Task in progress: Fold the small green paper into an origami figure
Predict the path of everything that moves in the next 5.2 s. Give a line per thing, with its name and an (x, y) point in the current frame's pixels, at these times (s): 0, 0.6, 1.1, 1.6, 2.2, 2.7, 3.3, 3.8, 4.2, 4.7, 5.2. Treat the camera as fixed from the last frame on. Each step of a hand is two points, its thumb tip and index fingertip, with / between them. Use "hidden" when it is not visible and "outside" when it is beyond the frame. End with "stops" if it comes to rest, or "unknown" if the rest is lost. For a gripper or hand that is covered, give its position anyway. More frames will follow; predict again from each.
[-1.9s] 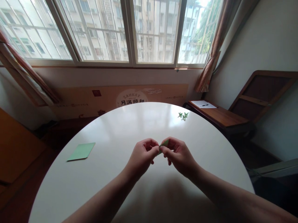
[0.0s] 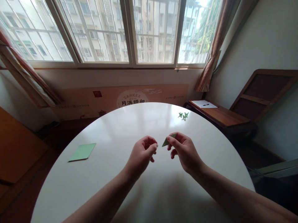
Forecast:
small folded green origami paper: (168, 140) (169, 142) (169, 144) (168, 144) (161, 150) (161, 151) (161, 153) (160, 153) (161, 153) (159, 154) (159, 155)
left hand: (159, 147)/(157, 147) (161, 148)/(163, 146) (162, 148)/(162, 146) (163, 146)/(163, 145) (162, 144)/(162, 147) (162, 145)/(162, 148) (162, 144)/(163, 147) (161, 144)/(163, 146) (162, 145)/(166, 149) (162, 146)/(163, 150) (162, 147)/(163, 151)
right hand: (167, 137)/(168, 141) (164, 145)/(163, 135) (163, 150)/(165, 142) (163, 150)/(165, 143) (162, 148)/(162, 145) (162, 150)/(162, 147) (162, 151)/(161, 149) (161, 148)/(161, 148) (162, 150)/(164, 152) (162, 146)/(162, 148) (161, 147)/(162, 149)

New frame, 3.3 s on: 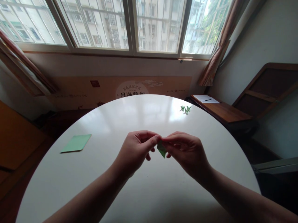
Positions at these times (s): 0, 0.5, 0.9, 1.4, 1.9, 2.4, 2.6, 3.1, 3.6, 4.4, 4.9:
small folded green origami paper: (162, 148) (160, 148) (162, 148) (159, 149) (158, 151) (161, 149) (160, 148) (159, 146) (160, 140) (161, 132) (160, 134)
left hand: (163, 138)/(163, 142) (161, 138)/(164, 140) (163, 140)/(167, 144) (163, 141)/(163, 145) (162, 142)/(163, 146) (164, 143)/(166, 148) (164, 142)/(164, 149) (163, 139)/(163, 146) (159, 139)/(160, 139) (157, 138)/(157, 136) (159, 139)/(160, 135)
right hand: (162, 147)/(161, 144) (162, 143)/(161, 143) (162, 145)/(164, 147) (163, 141)/(162, 142) (162, 141)/(162, 144) (165, 143)/(169, 146) (163, 141)/(167, 144) (163, 138)/(165, 142) (162, 135)/(161, 130) (162, 139)/(161, 141) (160, 140)/(155, 142)

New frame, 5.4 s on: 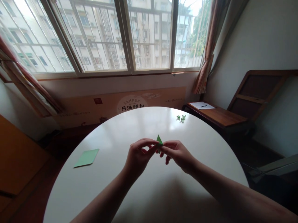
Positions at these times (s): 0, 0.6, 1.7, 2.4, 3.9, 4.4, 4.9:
small folded green origami paper: (159, 142) (159, 143) (159, 145) (158, 147) (160, 151) stops
left hand: (159, 146)/(160, 145) (158, 148)/(161, 148) (156, 145)/(157, 148) (159, 148)/(159, 152) (159, 153)/(158, 155) (156, 154)/(157, 155) (159, 152)/(159, 155)
right hand: (159, 148)/(155, 152) (161, 145)/(155, 152) (159, 148)/(155, 150) (158, 150)/(159, 151) (163, 153)/(163, 154) stops

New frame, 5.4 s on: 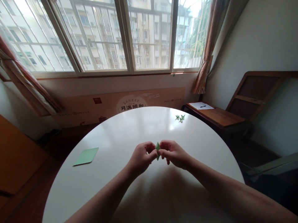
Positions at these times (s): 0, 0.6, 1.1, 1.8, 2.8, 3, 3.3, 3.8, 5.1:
small folded green origami paper: (158, 150) (158, 146) (159, 144) (155, 145) (156, 144) (156, 143) (156, 143) (157, 143) (157, 145)
left hand: (157, 152)/(156, 156) (160, 148)/(156, 152) (156, 147)/(157, 144) (155, 144)/(155, 144) (153, 147)/(157, 144) (152, 147)/(157, 146) (156, 146)/(157, 147) (157, 149)/(159, 145) (155, 146)/(156, 143)
right hand: (159, 153)/(160, 154) (158, 147)/(159, 150) (159, 143)/(159, 148) (156, 146)/(156, 150) (157, 145)/(157, 148) (158, 145)/(157, 148) (158, 144)/(158, 147) (157, 149)/(159, 143) (160, 149)/(158, 142)

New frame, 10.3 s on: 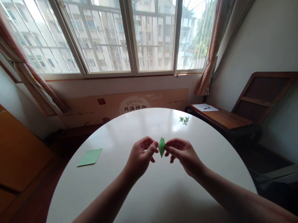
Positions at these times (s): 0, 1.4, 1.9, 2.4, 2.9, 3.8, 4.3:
left hand: (159, 143)/(157, 150) (162, 148)/(159, 145) (160, 149)/(164, 143) (162, 151)/(165, 144) (160, 149)/(164, 145) (159, 145)/(159, 141) (157, 151)/(161, 145)
right hand: (164, 148)/(164, 147) (162, 150)/(160, 151) (160, 155)/(162, 154) (161, 155)/(161, 155) (161, 156)/(163, 146) (160, 157)/(161, 150) (160, 160)/(162, 152)

